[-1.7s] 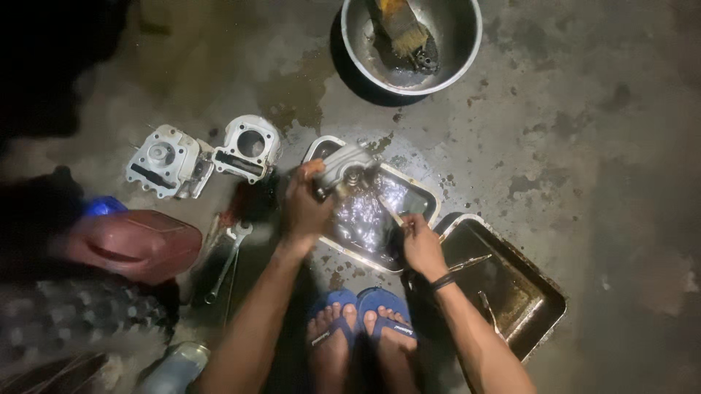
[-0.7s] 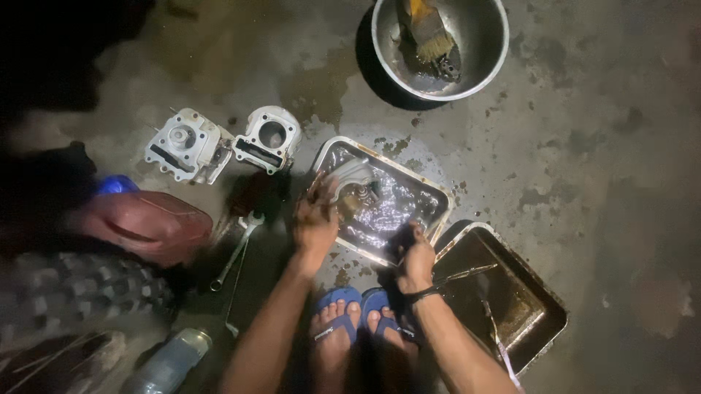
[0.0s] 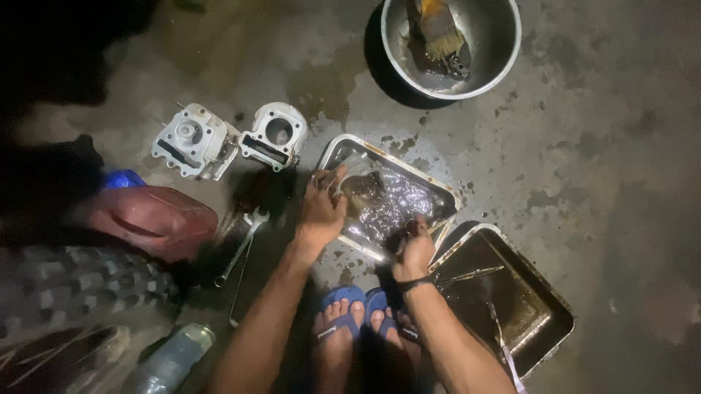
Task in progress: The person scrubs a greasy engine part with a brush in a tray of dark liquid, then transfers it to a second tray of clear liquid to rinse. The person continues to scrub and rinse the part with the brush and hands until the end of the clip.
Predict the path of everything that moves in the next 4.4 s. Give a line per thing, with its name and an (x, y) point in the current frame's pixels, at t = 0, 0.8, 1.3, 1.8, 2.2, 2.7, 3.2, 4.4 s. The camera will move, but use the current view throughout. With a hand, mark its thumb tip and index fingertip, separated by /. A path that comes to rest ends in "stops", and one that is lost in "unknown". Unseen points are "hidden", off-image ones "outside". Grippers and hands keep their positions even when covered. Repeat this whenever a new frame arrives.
gray metal engine cover: (359, 185) (359, 183) (359, 183) (361, 181) (362, 186) (357, 182) (361, 182) (374, 194)
small pale toothbrush: (410, 239) (393, 214) (382, 203) (375, 213) (376, 217) (367, 215) (365, 214) (427, 200)
left hand: (342, 198)/(346, 168) (347, 199)/(352, 171) (355, 199)/(355, 171) (355, 196)/(354, 173) (356, 196)/(354, 173) (345, 195)/(350, 179) (361, 201)/(357, 169) (343, 208)/(339, 185)
right hand: (419, 219)/(410, 219) (394, 222)/(392, 224) (397, 215)/(395, 213) (392, 229)/(383, 217) (389, 239)/(381, 226) (379, 242)/(380, 221) (372, 233)/(374, 226) (437, 220)/(433, 217)

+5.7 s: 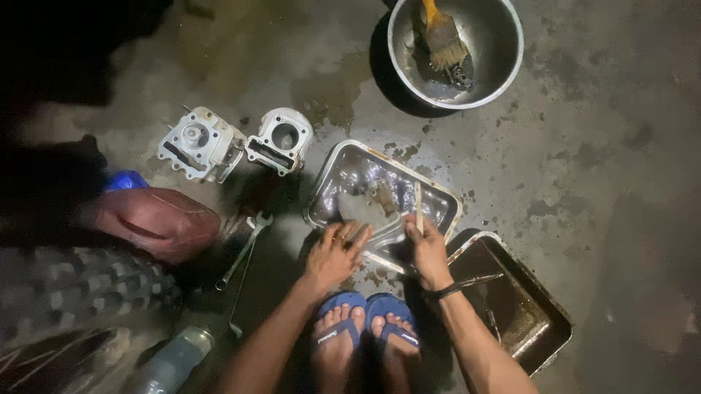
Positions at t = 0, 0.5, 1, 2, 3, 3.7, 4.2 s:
gray metal engine cover: (370, 213) (380, 202) stops
small pale toothbrush: (418, 208) (413, 186) (428, 219) (423, 212) (395, 206) (368, 225) (378, 232)
left hand: (360, 252)/(368, 228) (377, 243)/(349, 186) (340, 211)/(334, 213) (369, 230)/(351, 188) (367, 225)/(360, 191) stops
right hand: (408, 223)/(405, 222) (413, 203)/(409, 202) (425, 238)/(431, 233) (424, 230)/(426, 232) (398, 220)/(409, 234) (378, 230)/(389, 240) (393, 244)/(399, 250)

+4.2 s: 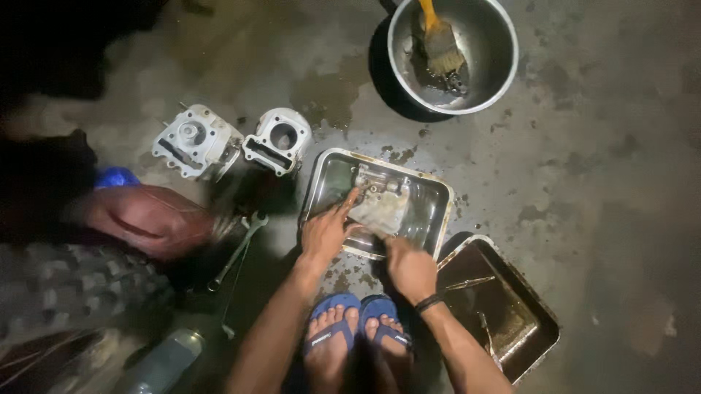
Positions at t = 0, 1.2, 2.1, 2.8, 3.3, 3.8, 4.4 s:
gray metal engine cover: (379, 200) (377, 200) (380, 200) (379, 203) (372, 203) (370, 202) (365, 193)
small pale toothbrush: (375, 232) (397, 208) (381, 203) (417, 235) (400, 222) (404, 218) (391, 233)
left hand: (361, 225)/(359, 188) (363, 228)/(357, 192) (364, 226)/(358, 195) (402, 236)/(382, 185) (394, 232)/(367, 187) (391, 237)/(366, 186) (380, 229)/(351, 181)
right hand: (390, 244)/(395, 250) (395, 228)/(408, 245) (397, 211)/(415, 223) (427, 256)/(427, 243) (411, 241)/(402, 236) (414, 225)/(408, 223) (405, 246)/(398, 246)

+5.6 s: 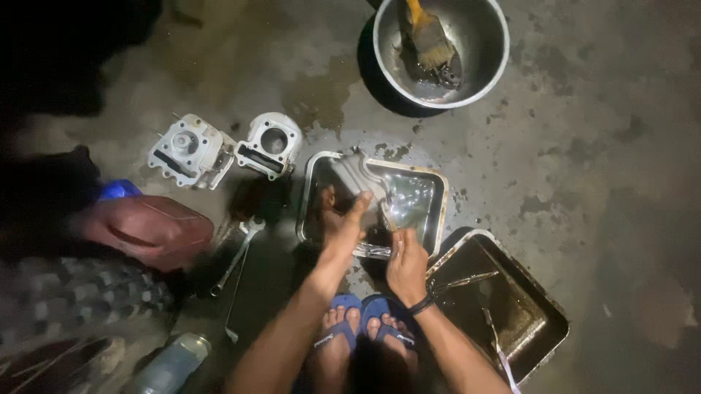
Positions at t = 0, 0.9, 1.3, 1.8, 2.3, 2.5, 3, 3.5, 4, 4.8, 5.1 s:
gray metal engine cover: (359, 184) (348, 192) (342, 196) (352, 195) (352, 195) (358, 195) (367, 193) (367, 202) stops
small pale toothbrush: (389, 219) (389, 231) (388, 233) (372, 214) (388, 237) (382, 227) (406, 231) (408, 200) (407, 200) (406, 231) (407, 232)
rectangular steel wash tray: (373, 207) (373, 207) (373, 207) (373, 207) (373, 207) (373, 207) (373, 207) (373, 207) (373, 207) (361, 219) (362, 219)
left hand: (366, 185)/(331, 183) (350, 185)/(323, 201) (344, 189)/(316, 208) (353, 190)/(325, 206) (341, 189)/(343, 193) (340, 189)/(346, 194) (382, 222)/(344, 184) (380, 244)/(363, 199) (365, 245)/(365, 199) (358, 237)/(377, 182) (349, 225)/(374, 186)
right hand: (399, 234)/(393, 238) (400, 242)/(395, 250) (397, 243)/(394, 253) (385, 232)/(380, 242) (396, 245)/(394, 255) (397, 239)/(394, 251) (412, 242)/(415, 241) (422, 225)/(416, 226) (412, 220)/(412, 222) (419, 245)/(422, 241) (419, 245)/(422, 241)

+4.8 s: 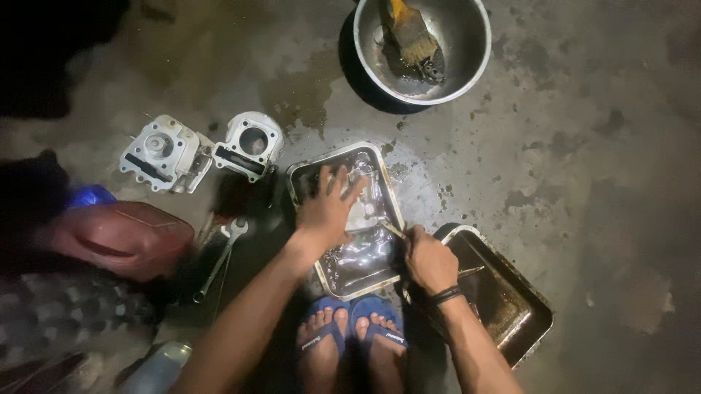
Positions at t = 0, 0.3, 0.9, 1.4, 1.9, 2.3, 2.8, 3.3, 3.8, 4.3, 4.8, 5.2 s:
small pale toothbrush: (394, 230) (395, 231) (392, 227) (387, 190) (391, 178) (393, 216) (381, 210) (382, 208) (386, 202) (383, 193) (378, 204) (379, 205)
rectangular steel wash tray: (348, 220) (349, 220) (349, 220) (361, 211) stops
left hand: (345, 239)/(363, 182) (336, 226)/(360, 186) (333, 214)/(367, 201) (339, 206)/(354, 192) (343, 247)/(355, 200) (340, 242)/(348, 193) stops
right hand: (407, 244)/(410, 240) (407, 245)/(410, 240) (408, 241)/(411, 233) (418, 185)/(409, 173) (413, 171)/(405, 161) (406, 234)/(408, 230) (403, 218)/(399, 214) (400, 204)/(402, 207) (404, 205)/(401, 201) (406, 196)/(405, 197) stops

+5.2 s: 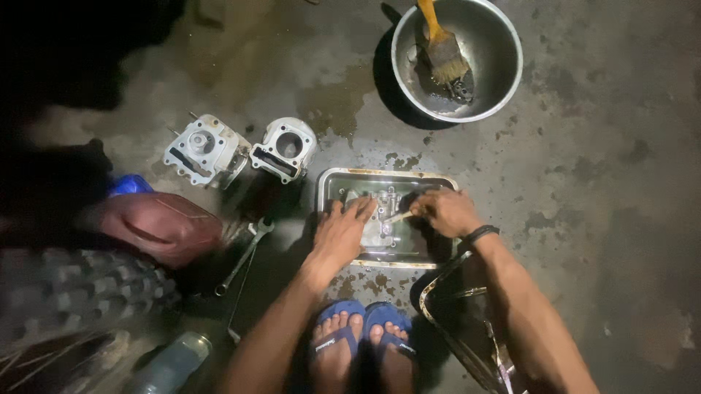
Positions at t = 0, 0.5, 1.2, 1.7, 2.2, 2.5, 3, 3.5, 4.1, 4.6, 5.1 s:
small pale toothbrush: (400, 217) (402, 206) (405, 198) (399, 220) (396, 199) (396, 194) (420, 213) (405, 197) (403, 201) (392, 195) (397, 205)
right hand: (424, 212)/(422, 210) (425, 211)/(422, 210) (431, 211)/(426, 211) (428, 213)/(424, 213) (426, 209)/(420, 202) (424, 210)/(420, 203) (445, 218)/(447, 215) (422, 205)/(419, 207) (422, 204)/(419, 205) (413, 200)/(413, 200) (422, 212)/(421, 207)

